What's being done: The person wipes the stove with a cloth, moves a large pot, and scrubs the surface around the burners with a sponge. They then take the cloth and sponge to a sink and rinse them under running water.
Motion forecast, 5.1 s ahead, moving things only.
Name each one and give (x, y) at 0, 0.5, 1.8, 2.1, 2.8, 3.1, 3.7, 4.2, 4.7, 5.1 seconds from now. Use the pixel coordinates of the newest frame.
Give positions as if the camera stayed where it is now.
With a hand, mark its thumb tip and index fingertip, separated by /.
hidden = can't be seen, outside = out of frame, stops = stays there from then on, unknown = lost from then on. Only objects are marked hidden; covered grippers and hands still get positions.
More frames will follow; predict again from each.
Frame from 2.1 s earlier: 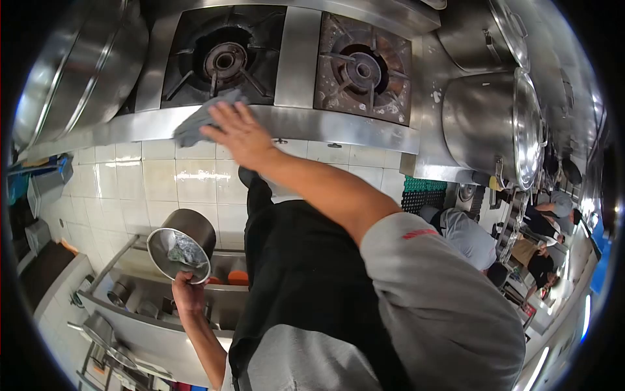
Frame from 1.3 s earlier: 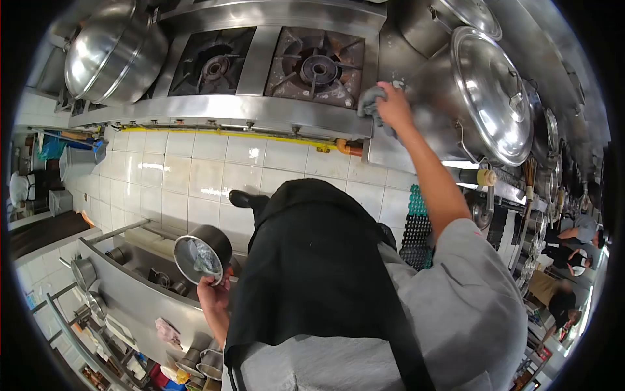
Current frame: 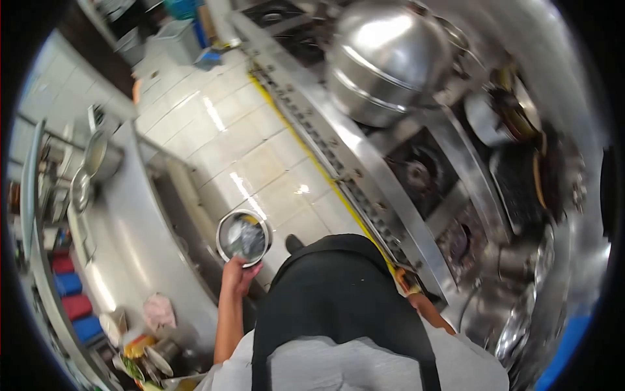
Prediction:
gray cleaning cloth: hidden hidden hidden hidden (215, 56) (200, 35) outside outside outside outside
small steel pot holding sponges: (243, 238) (190, 163) (163, 41) (192, 12) outside outside stops
left hand: (243, 259)/(250, 252) (194, 187)/(205, 184) (157, 52)/(162, 54) (183, 18)/(187, 23) outside outside outside outside outside outside
right hand: (405, 303)/(405, 303) (356, 211)/(357, 214) (257, 111)/(262, 116) (235, 94)/(238, 98) (212, 55)/(211, 59) (201, 33)/(202, 37) outside outside outside outside

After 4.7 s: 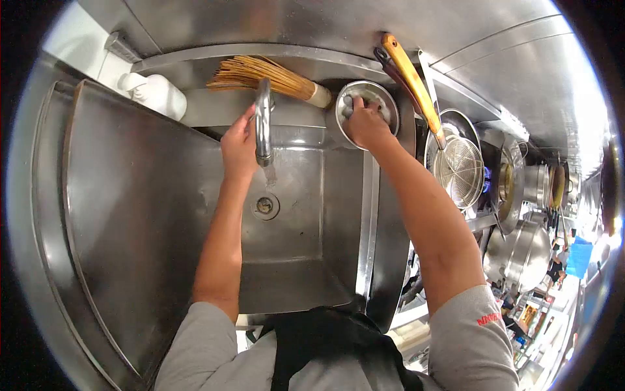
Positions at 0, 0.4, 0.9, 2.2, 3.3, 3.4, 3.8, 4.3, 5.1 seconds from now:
gray cleaning cloth: (357, 104) (345, 125) (320, 168) (297, 198) (311, 198) (320, 192) (283, 203) (281, 174) (266, 183)
left hand: (256, 120)/(254, 107) (280, 159)/(280, 153) (286, 160)/(302, 157) (285, 193)/(291, 182) (271, 219)/(261, 204) (267, 213)/(260, 199) (264, 175)/(276, 173) (279, 173)/(276, 165) (236, 168)/(252, 163)
right hand: (351, 120)/(360, 101) (355, 123)/(357, 121) (341, 154)/(337, 136) (314, 197)/(316, 187) (361, 162)/(362, 157) (368, 144)/(367, 143) (271, 175)/(280, 173) (276, 192)/(286, 180) (286, 179)/(286, 179)

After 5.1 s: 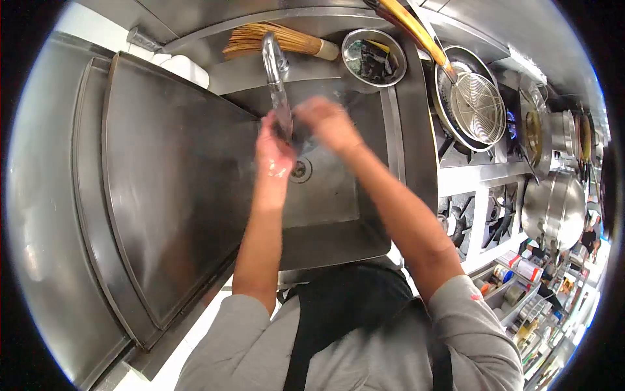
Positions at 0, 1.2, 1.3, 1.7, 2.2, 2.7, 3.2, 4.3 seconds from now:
gray cleaning cloth: (287, 127) (293, 131) (305, 134) (269, 147) (276, 143) (281, 141) (285, 139) (264, 143)
left hand: (259, 119)/(273, 113) (308, 128)/(305, 123) (300, 121)/(296, 118) (190, 116)/(200, 108) (278, 118)/(297, 112) (262, 118)/(286, 115) (277, 104)/(289, 107) (277, 117)/(291, 118)
right hand: (303, 117)/(305, 120) (299, 129)/(307, 134) (305, 146)/(314, 142) (345, 144)/(346, 139) (281, 132)/(290, 130) (268, 134)/(285, 127) (287, 162)/(288, 151) (272, 140)/(286, 147)

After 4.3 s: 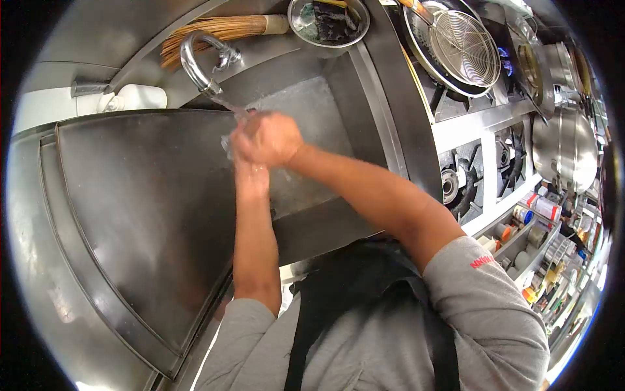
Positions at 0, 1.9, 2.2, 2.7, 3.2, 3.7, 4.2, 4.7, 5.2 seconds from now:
gray cleaning cloth: (232, 145) (240, 115) (239, 105) (238, 95) (241, 114) (248, 115) (255, 116) (278, 112) (268, 113)
left hand: (240, 112)/(256, 108) (190, 122)/(213, 98) (251, 92)/(262, 88) (211, 82)/(220, 75) (233, 109)/(243, 97) (240, 106)/(266, 104) (248, 106)/(262, 102) (272, 98)/(274, 94) (263, 96)/(263, 96)
right hand: (237, 141)/(257, 142) (263, 80)/(271, 72) (238, 126)/(248, 126) (257, 121)/(260, 121) (267, 114)/(268, 115) (247, 123)/(260, 126) (246, 128)/(260, 124) (274, 88)/(265, 101) (267, 106)/(259, 122)

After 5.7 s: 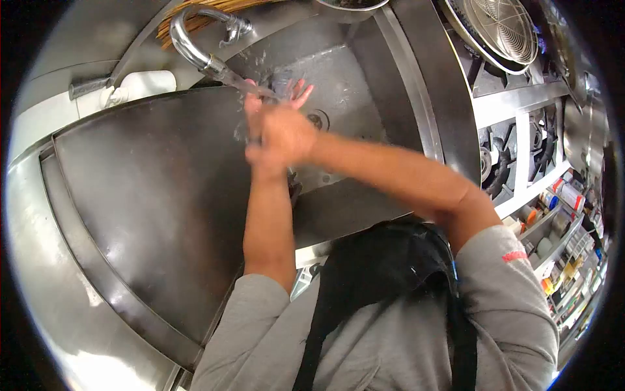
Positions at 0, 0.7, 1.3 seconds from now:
gray cleaning cloth: (277, 88) (291, 101) (301, 110)
left hand: (249, 97)/(272, 85) (283, 94)/(298, 89) (288, 115)/(297, 104)
right hand: (255, 135)/(266, 120) (268, 94)/(283, 89) (302, 73)/(318, 54)

